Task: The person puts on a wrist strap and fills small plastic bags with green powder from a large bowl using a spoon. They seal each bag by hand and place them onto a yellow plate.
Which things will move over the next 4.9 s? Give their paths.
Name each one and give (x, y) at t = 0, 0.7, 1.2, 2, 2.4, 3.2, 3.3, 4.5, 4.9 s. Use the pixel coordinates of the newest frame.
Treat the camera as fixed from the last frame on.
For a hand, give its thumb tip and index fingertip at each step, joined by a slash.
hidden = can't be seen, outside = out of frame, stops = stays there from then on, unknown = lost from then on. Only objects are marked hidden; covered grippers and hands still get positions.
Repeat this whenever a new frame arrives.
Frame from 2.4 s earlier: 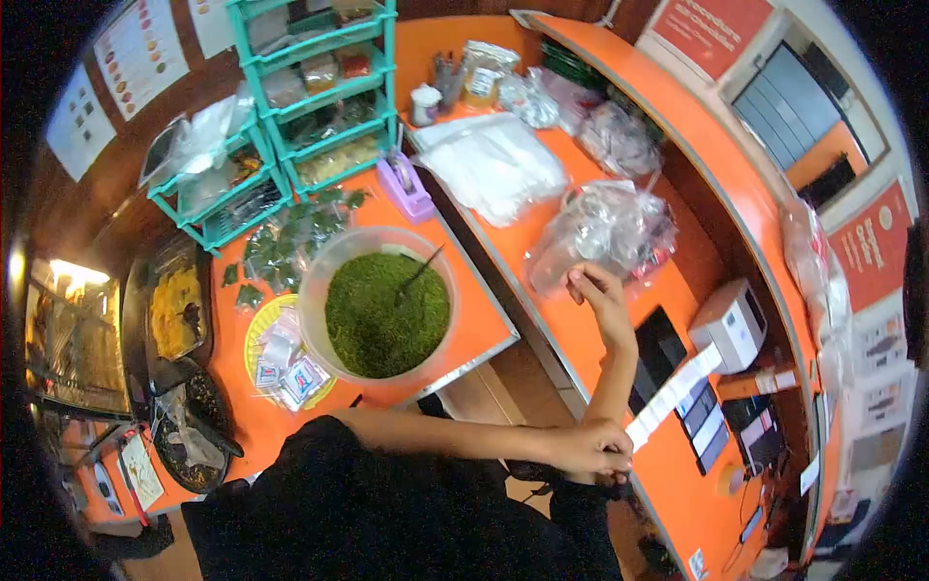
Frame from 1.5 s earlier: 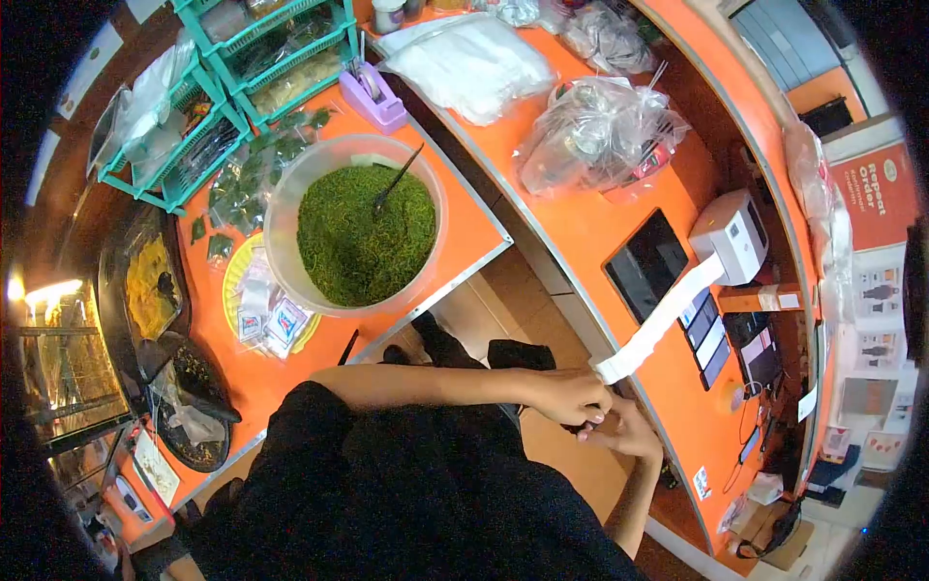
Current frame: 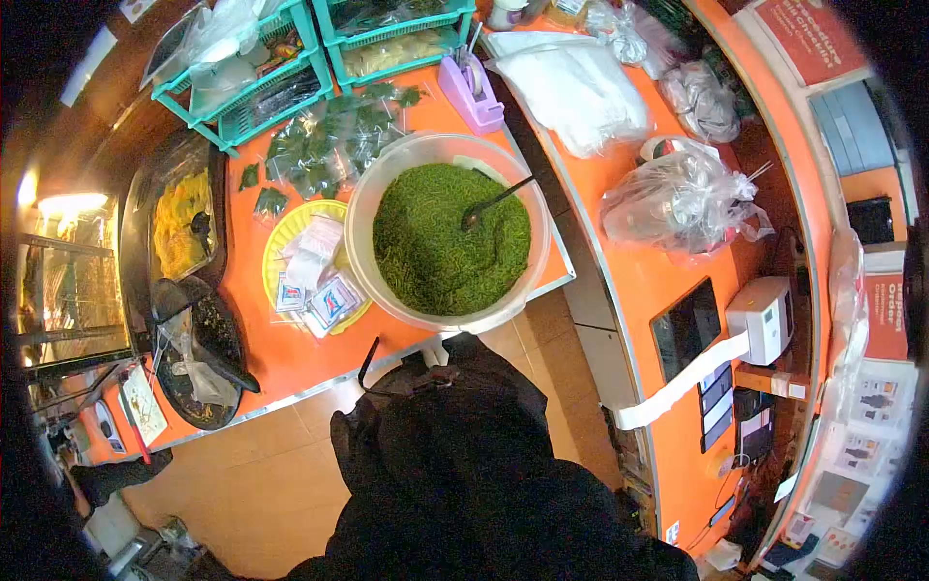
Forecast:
thick pinkish stack of small zip bags: (312, 254) (312, 254) (312, 254) (312, 254) (312, 254) (312, 254) (312, 254) (315, 245) (323, 236)
left hand: (354, 443)/(349, 440) (349, 518)/(343, 513) (284, 564)/(267, 546) (228, 385)/(246, 397) (174, 394)/(196, 401) (167, 312)/(167, 323) (185, 293)/(182, 298) (319, 279)/(302, 266) (337, 256)/(301, 230)
right hand: (574, 460)/(575, 464) (320, 493)/(314, 476) (291, 553)/(282, 536) (316, 571)/(310, 568) outside outside outside (492, 513)/(459, 543) (493, 359)/(473, 372)

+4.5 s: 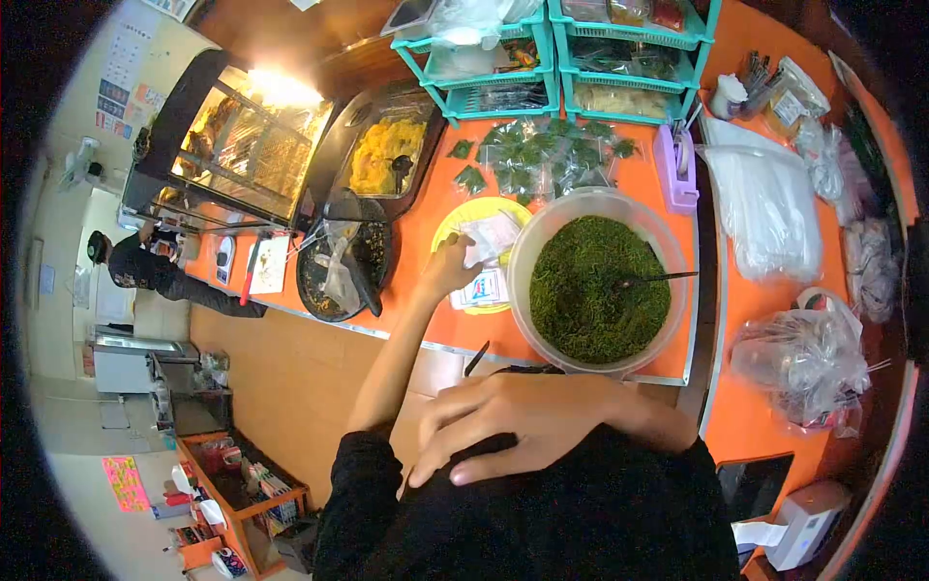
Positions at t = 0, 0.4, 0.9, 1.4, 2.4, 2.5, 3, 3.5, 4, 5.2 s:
thick pinkish stack of small zip bags: (491, 235) (501, 232) (467, 243) (459, 259) (469, 284) (468, 285) (523, 271) (558, 257) (562, 250) (461, 208)
left hand: (479, 263)/(472, 246) (504, 254)/(486, 217) (480, 272)/(445, 206) (483, 285)/(459, 223) (490, 313)/(456, 265) (491, 309)/(455, 260) (519, 312)/(517, 218) (539, 296)/(535, 216) (542, 290)/(536, 209) (477, 240)/(442, 192)
right hand: (468, 491)/(430, 490) (557, 394)/(537, 394) (501, 240)/(493, 223) (460, 266)/(460, 258) outside outside (554, 276)/(558, 261) (600, 253)/(597, 239) (601, 241)/(604, 223) (612, 225)/(613, 215)

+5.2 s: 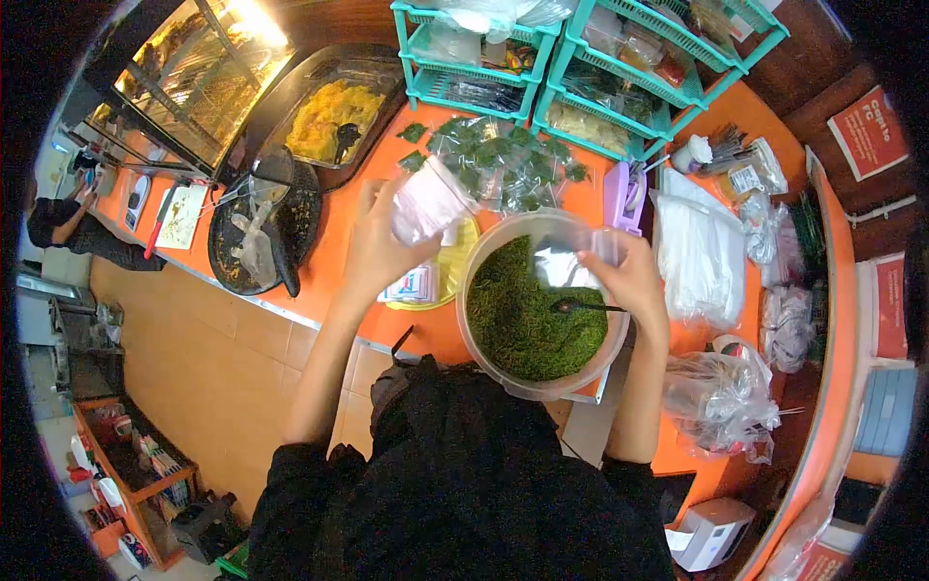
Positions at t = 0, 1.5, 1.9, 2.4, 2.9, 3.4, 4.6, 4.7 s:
thick pinkish stack of small zip bags: (430, 202) (413, 241) stops
thin bunch of clear zip bags: (568, 263) (547, 257) (530, 266) stops
small clear zip bag: hidden hidden (547, 290) (545, 295) (541, 300) (538, 287) (524, 281) (525, 285)
left hand: (437, 240)/(412, 179) (557, 255)/(549, 257) (544, 288)/(533, 289) (537, 303)/(526, 302) (539, 306)/(532, 308) (534, 303)/(538, 256) stops
right hand: (579, 255)/(581, 245) (553, 282)/(554, 281) (550, 291)/(554, 291) (550, 295)/(557, 301) (545, 300)/(552, 309) (565, 280)/(567, 275) (589, 309)/(592, 307) (603, 308)/(605, 305)

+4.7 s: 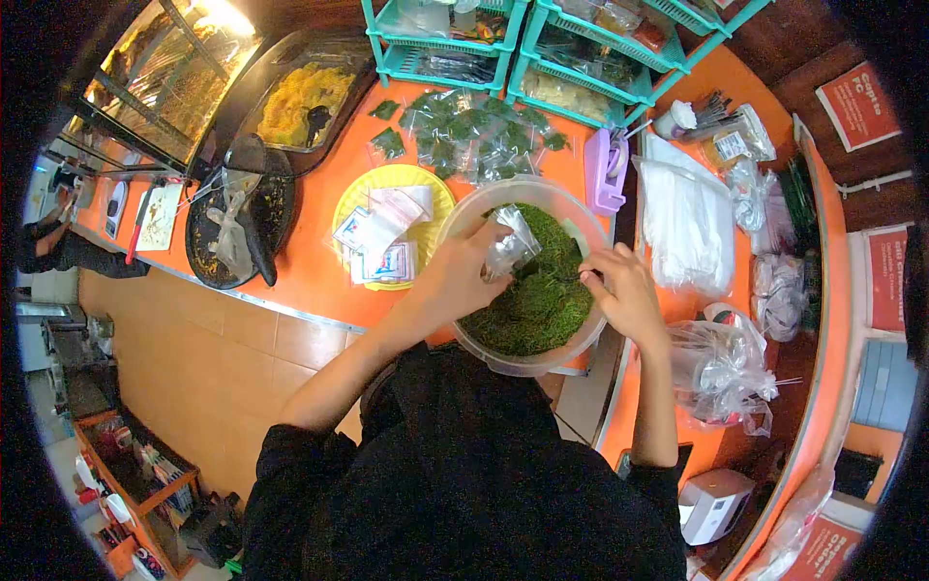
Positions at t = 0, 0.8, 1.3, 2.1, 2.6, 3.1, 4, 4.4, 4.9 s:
black plastic spoon: (566, 272) hidden hidden (530, 283) (530, 283) hidden hidden hidden hidden
small clear zip bag: (502, 256) (541, 271) (548, 276) (529, 151) (510, 145) hidden hidden hidden hidden
small clear zip bag: hidden hidden hidden hidden (514, 238) (524, 267) (531, 271) (527, 282) (530, 289)
left hand: (508, 276)/(511, 229) (557, 303)/(538, 262) (537, 271)/(536, 263) (522, 147)/(517, 141) (519, 145)/(510, 116) (526, 243)/(530, 238) (536, 275)/(527, 276) (520, 289)/(511, 289) (525, 295)/(518, 294)
right hand: (587, 276)/(588, 274) (553, 291)/(558, 266) (557, 279)/(565, 273) (539, 235)/(548, 225) (548, 233)/(545, 223) (542, 261)/(545, 256) (534, 283)/(540, 277) (538, 278)/(548, 287) (533, 303)/(536, 295)

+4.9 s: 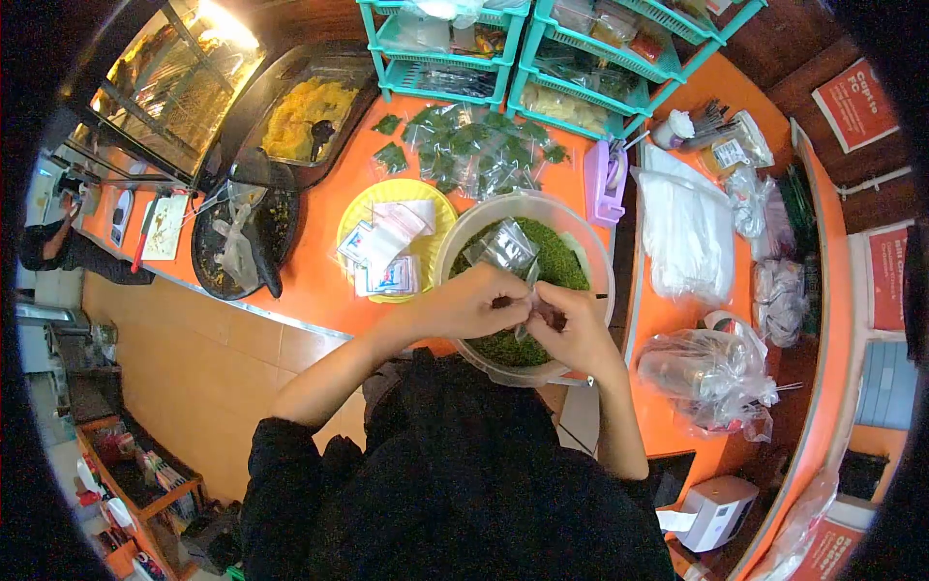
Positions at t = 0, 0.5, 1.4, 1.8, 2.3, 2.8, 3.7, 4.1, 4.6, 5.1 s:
black plastic spoon: hidden hidden (554, 299) (557, 304) (562, 311) (578, 281) (569, 270) stops
small clear zip bag: (528, 302) (522, 290) (490, 250) (491, 242) (491, 270) (513, 286) (535, 296) (519, 256) (498, 175) hidden
small clear zip bag: hidden hidden hidden hidden hidden hidden hidden hidden (519, 250) (543, 286)
left hand: (524, 308)/(517, 307) (506, 301)/(500, 287) (503, 260)/(494, 206) (498, 259)/(495, 199) (493, 293)/(496, 246) (523, 309)/(521, 266) (514, 284)/(518, 279) (491, 239)/(497, 235) (506, 216)/(507, 175) (540, 272)/(530, 277)
right hand: (532, 315)/(535, 307) (540, 289)/(543, 288) (574, 299)/(573, 289) (524, 285)/(505, 270) (579, 307)/(573, 303) (601, 313)/(599, 279) (528, 294)/(538, 288) (564, 291)/(574, 286) (539, 246)/(542, 238) (541, 293)/(542, 291)

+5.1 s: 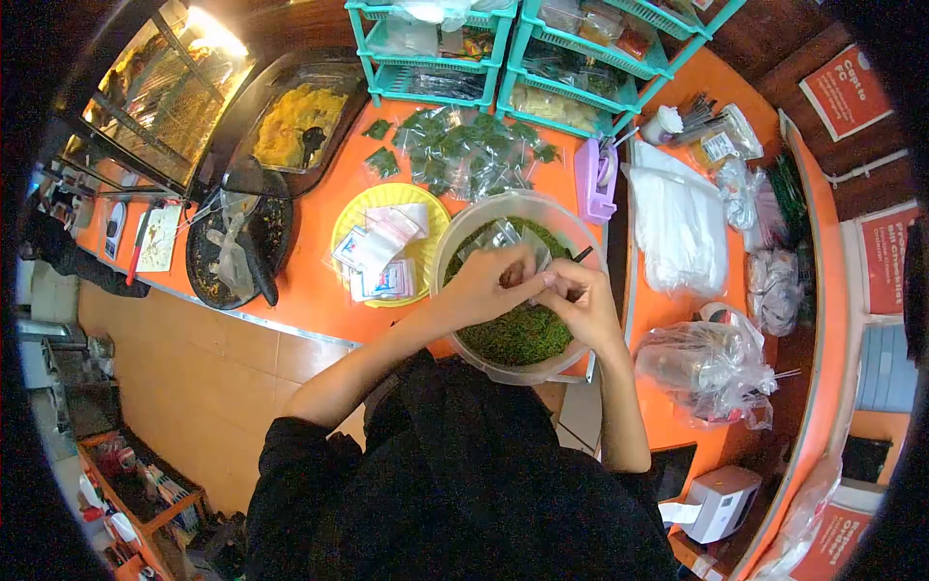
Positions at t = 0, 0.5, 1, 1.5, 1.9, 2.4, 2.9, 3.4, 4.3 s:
black plastic spoon: (581, 256) (581, 256) (581, 256) (545, 291) (512, 298) (562, 274) (586, 256) stops
small clear zip bag: (539, 283) (527, 309) (539, 263) (491, 243) (487, 247) (518, 290) (520, 280) (529, 282) (521, 272)
left hand: (535, 270)/(525, 276) (516, 313)/(509, 308) (532, 302)/(532, 236) (510, 257)/(499, 209) (504, 264)/(496, 213) (515, 304)/(522, 263) (532, 302)/(519, 266) (511, 276)/(512, 271) (503, 262)/(501, 259)
right hand: (537, 291)/(537, 289) (527, 305)/(532, 304) (567, 268)/(565, 261) (567, 279)/(564, 269) (527, 296)/(522, 290) (593, 287)/(591, 276) (538, 300)/(543, 278) (535, 287)/(543, 282) (538, 280)/(544, 276)

